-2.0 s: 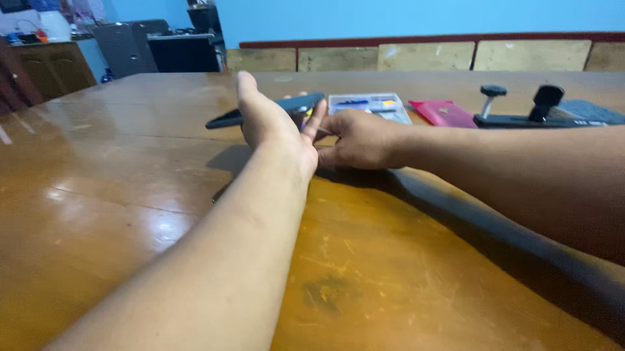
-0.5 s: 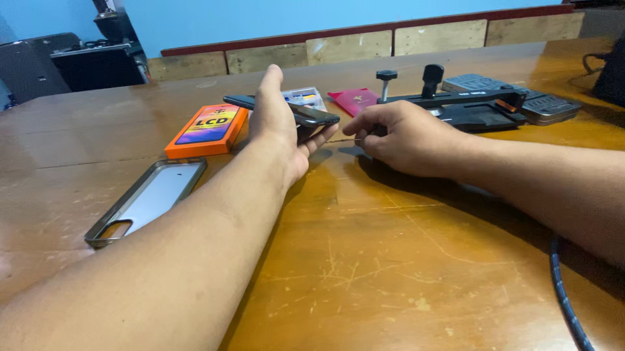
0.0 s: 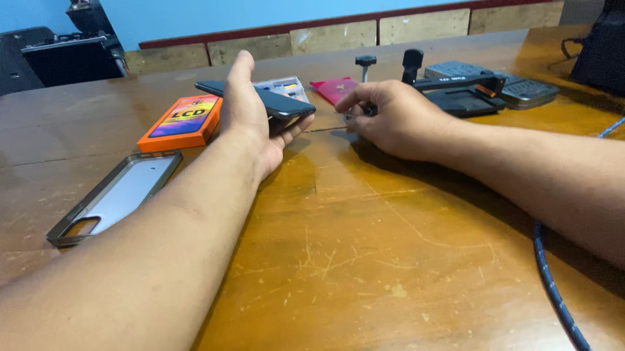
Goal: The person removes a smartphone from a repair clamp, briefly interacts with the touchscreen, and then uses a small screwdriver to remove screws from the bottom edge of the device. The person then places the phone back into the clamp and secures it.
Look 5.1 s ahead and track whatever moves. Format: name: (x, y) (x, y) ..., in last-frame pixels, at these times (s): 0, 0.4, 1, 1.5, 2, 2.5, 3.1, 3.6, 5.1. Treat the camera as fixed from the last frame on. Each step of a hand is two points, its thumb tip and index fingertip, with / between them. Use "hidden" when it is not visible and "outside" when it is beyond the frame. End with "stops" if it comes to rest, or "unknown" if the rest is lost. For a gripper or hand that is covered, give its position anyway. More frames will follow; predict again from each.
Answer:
black smartphone: (270, 102) (268, 102) (271, 103) (267, 100) (232, 93) (190, 92) (189, 100) (232, 90) (327, 95)
left hand: (242, 50)/(279, 79) (241, 52)/(277, 78) (249, 51)/(283, 81) (241, 48)/(276, 77) (195, 41)/(241, 72) (145, 48)/(196, 74) (140, 58)/(189, 86) (198, 38)/(241, 69) (326, 60)/(328, 80)
right hand: (347, 122)/(343, 114) (347, 128)/(342, 117) (347, 135)/(344, 125) (351, 132)/(346, 124) (336, 146)/(328, 133) (272, 149)/(263, 146) (244, 165)/(237, 163) (301, 161)/(292, 151) (377, 81)/(378, 61)

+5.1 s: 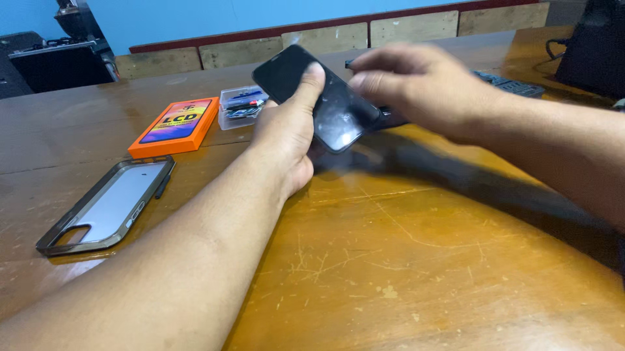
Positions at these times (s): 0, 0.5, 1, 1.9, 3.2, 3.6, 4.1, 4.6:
black smartphone: (319, 99) (293, 97) (291, 117) (281, 114) (338, 123) (346, 121) (363, 112) (365, 118)
black phone repair clamp: (393, 117) (410, 108) (401, 115) (386, 121) (351, 149) (349, 151) (357, 146) (361, 144)
left hand: (317, 65)/(320, 85) (287, 69)/(293, 81) (294, 91)/(306, 103) (285, 90)/(306, 114) (358, 103)/(351, 99) (369, 101)/(357, 98) (370, 138)/(341, 92) (373, 144)/(340, 96)
right hand: (367, 86)/(369, 66) (386, 104)/(402, 82) (376, 86)/(375, 81) (400, 83)/(411, 79) (416, 93)/(433, 114) (398, 93)/(386, 112) (412, 96)/(414, 120) (404, 84)/(395, 69)

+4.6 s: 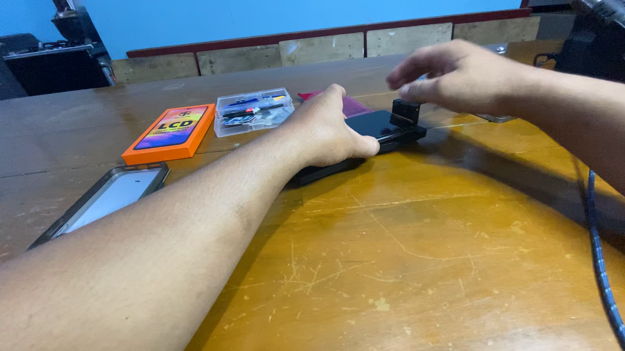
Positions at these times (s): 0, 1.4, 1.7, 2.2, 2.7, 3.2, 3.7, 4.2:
black smartphone: (365, 127) (359, 139) (358, 142) (350, 147) stops
black phone repair clamp: (361, 152) (361, 160) (357, 164) (352, 167) stops
left hand: (373, 152)/(340, 105) (347, 173)/(330, 101) (345, 175)/(328, 99) (295, 175)/(287, 112) (263, 160)/(261, 158) (263, 165)/(262, 160) (264, 161)/(269, 154) (265, 160)/(264, 157)
right hand: (404, 93)/(395, 78) (368, 172)/(362, 113) (360, 176)/(356, 114) (353, 177)/(347, 118) stops

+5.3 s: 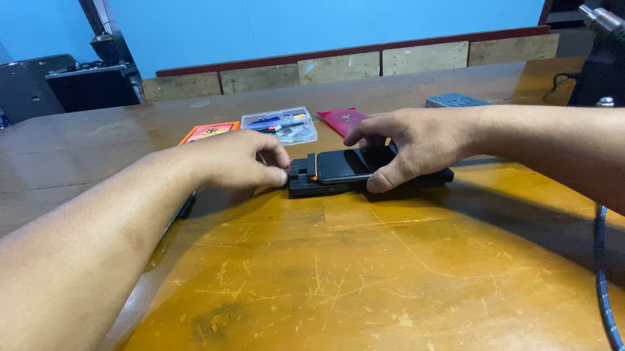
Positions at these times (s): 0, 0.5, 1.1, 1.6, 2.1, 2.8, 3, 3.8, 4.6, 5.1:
black smartphone: (365, 163) (366, 165) (353, 166) (360, 165) (355, 163) stops
right hand: (363, 199)/(349, 140) (366, 196)/(352, 142) (342, 199)/(346, 156) (330, 199)/(333, 149) stops

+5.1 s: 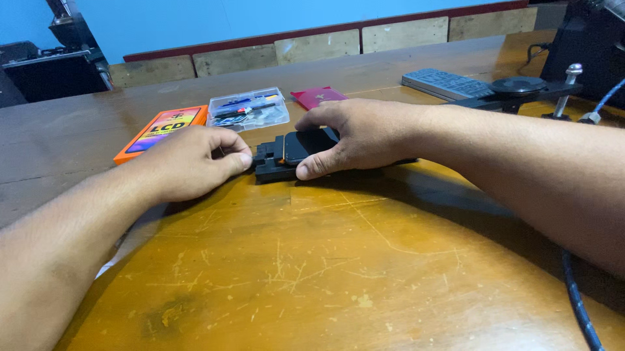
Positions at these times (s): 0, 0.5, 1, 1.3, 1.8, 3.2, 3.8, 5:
left hand: (253, 164)/(246, 165) (256, 164)/(250, 163) (255, 170)/(249, 165) (255, 164)/(252, 163) (254, 166)/(250, 164) (320, 174)/(299, 124) (309, 174)/(285, 122) (310, 171)/(286, 118)
right hand: (295, 182)/(304, 127) (295, 182)/(305, 129) (305, 182)/(314, 123) (304, 183)/(303, 124) (301, 186)/(305, 127) (349, 187)/(339, 120) (348, 181)/(349, 119) (379, 166)/(375, 115)

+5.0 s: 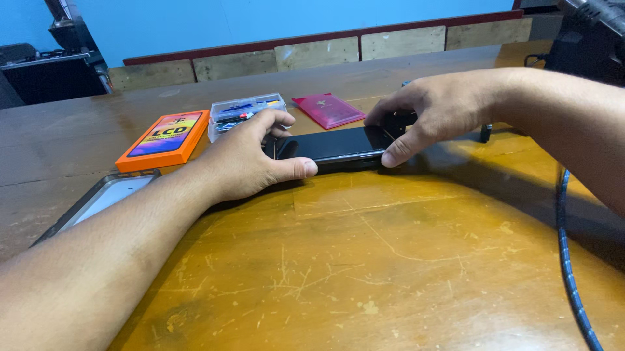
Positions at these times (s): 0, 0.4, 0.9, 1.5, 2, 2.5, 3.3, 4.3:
left hand: (314, 174)/(290, 122) (314, 175)/(289, 123) (313, 174)/(290, 124) (315, 174)/(286, 129) (314, 174)/(286, 129) (314, 174)/(286, 128) (312, 174)/(285, 122) (298, 166)/(279, 121)

